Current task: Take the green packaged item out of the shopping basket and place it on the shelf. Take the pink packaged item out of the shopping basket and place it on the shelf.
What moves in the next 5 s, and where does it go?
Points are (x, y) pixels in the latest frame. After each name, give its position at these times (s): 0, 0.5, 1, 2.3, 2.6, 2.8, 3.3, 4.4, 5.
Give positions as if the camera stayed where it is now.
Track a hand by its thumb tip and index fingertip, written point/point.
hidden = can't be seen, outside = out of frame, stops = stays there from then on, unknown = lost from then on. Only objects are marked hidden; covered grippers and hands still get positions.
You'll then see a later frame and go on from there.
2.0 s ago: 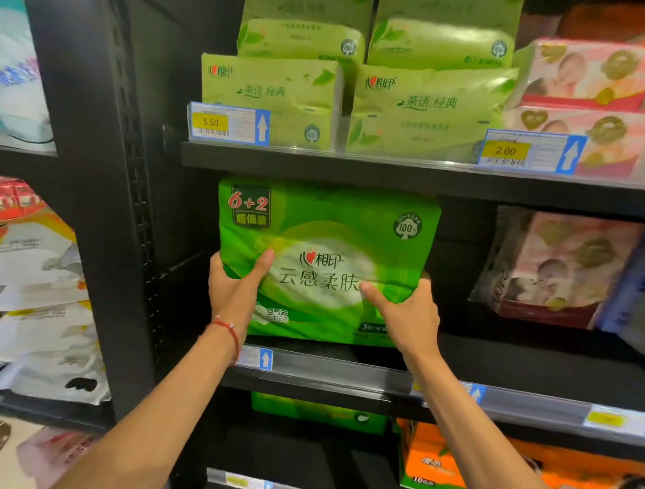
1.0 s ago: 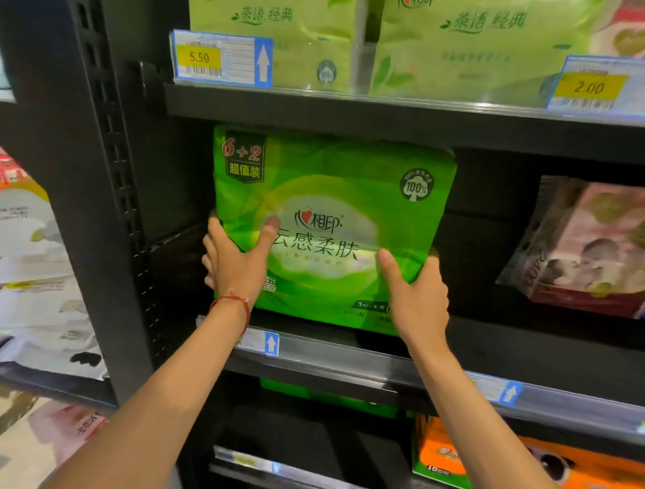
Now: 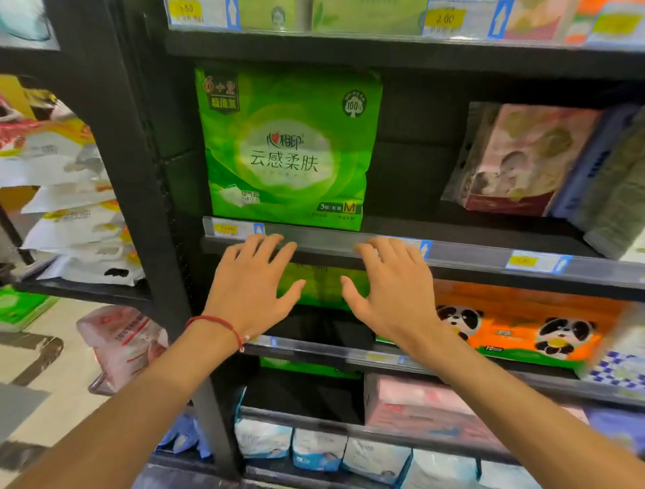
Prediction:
left hand: (299, 281)/(285, 248) (380, 452)/(355, 391) outside outside outside outside outside outside outside
right hand: (346, 277)/(363, 257) (436, 454)/(452, 417) outside outside outside outside outside outside outside

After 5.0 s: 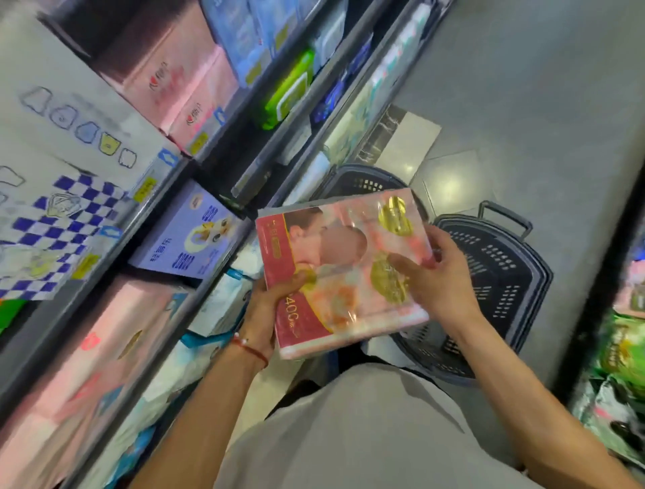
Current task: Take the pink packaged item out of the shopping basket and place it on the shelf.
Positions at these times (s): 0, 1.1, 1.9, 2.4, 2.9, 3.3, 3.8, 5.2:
pink baby-print tissue pack: (345, 270) outside hidden hidden hidden hidden hidden hidden
left hand: (309, 282)/(306, 275) outside outside unknown
right hand: (390, 258)/(410, 228) outside unknown

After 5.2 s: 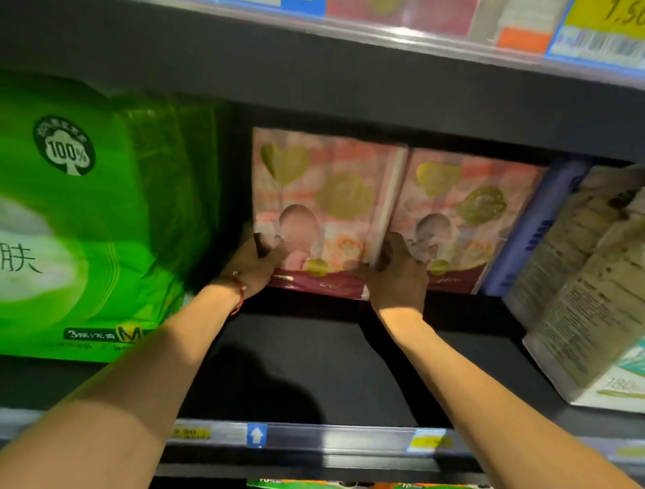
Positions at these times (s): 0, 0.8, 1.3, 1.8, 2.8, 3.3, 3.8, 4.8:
pink baby-print tissue pack: (322, 215) (319, 205) (317, 209) (310, 248) hidden hidden hidden hidden
left hand: (292, 242)/(270, 230) (294, 231)/(266, 218) (266, 280)/(251, 300) (332, 426)/(312, 350) outside outside outside outside
right hand: (343, 259)/(376, 236) (342, 248)/(370, 215) (363, 265)/(365, 262) (398, 435)/(423, 379) outside unknown

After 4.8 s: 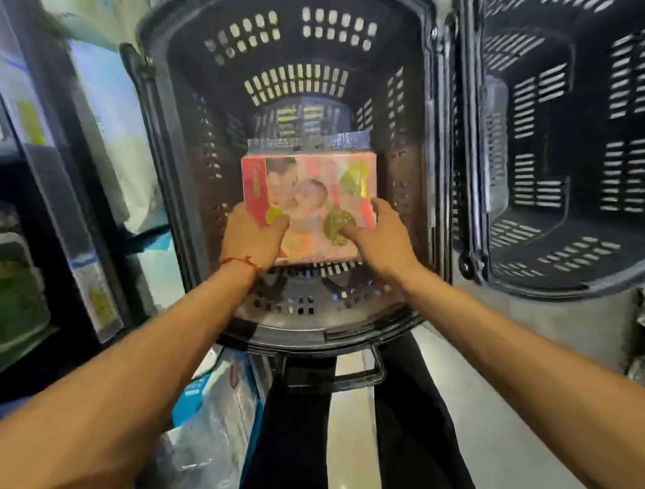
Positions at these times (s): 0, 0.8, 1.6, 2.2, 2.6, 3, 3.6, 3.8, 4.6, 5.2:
pink baby-print tissue pack: (310, 207) (310, 215) (455, 318) hidden hidden hidden hidden hidden hidden hidden
left hand: (289, 217)/(267, 220) (291, 230)/(262, 225) (355, 454)/(192, 380) unknown
right hand: (331, 227)/(360, 203) (330, 225)/(364, 209) outside unknown

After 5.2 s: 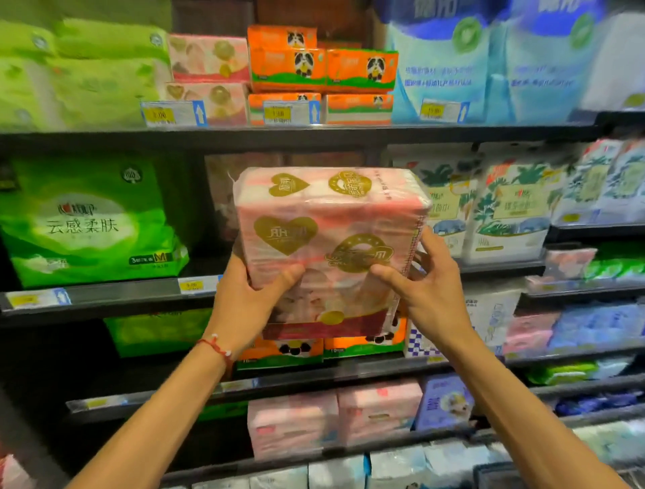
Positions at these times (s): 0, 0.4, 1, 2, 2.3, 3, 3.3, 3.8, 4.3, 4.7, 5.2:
pink baby-print tissue pack: (331, 260) (337, 195) (325, 211) (335, 209) (336, 209) (334, 211) (334, 211) hidden hidden hidden hidden
left hand: (299, 269)/(274, 242) (317, 213)/(285, 188) (308, 221)/(288, 207) (321, 215)/(295, 214) (322, 219)/(291, 214) (353, 310)/(349, 287) (428, 400)/(414, 366) outside outside/(577, 468) outside/(603, 472) outside/(591, 479)
right hand: (371, 261)/(394, 218) (370, 211)/(391, 172) (353, 221)/(369, 191) (366, 238)/(379, 222) (361, 241)/(375, 223) (385, 317)/(396, 297) (473, 422)/(490, 392) outside outside outside outside

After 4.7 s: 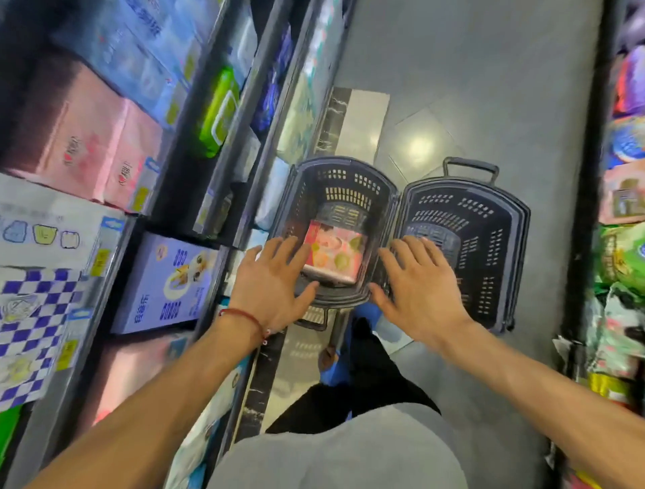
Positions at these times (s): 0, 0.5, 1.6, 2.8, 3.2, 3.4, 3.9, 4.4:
pink baby-print tissue pack: (333, 252) (333, 252) (333, 241) (333, 242) (329, 243) (329, 247) (327, 245) (319, 238)
left hand: (315, 283)/(300, 248) (319, 236)/(308, 218) (318, 246)/(311, 243) (315, 254)/(305, 247) (324, 250)/(310, 265) (329, 247)/(327, 261) (326, 251)/(312, 269) (319, 241)/(292, 264)
right hand: (376, 281)/(392, 252) (363, 240)/(377, 228) (339, 249)/(354, 249) (336, 250)/(350, 247) (332, 238)/(339, 226) (331, 241)/(340, 235) (327, 239)/(339, 230) (322, 229)/(337, 223)

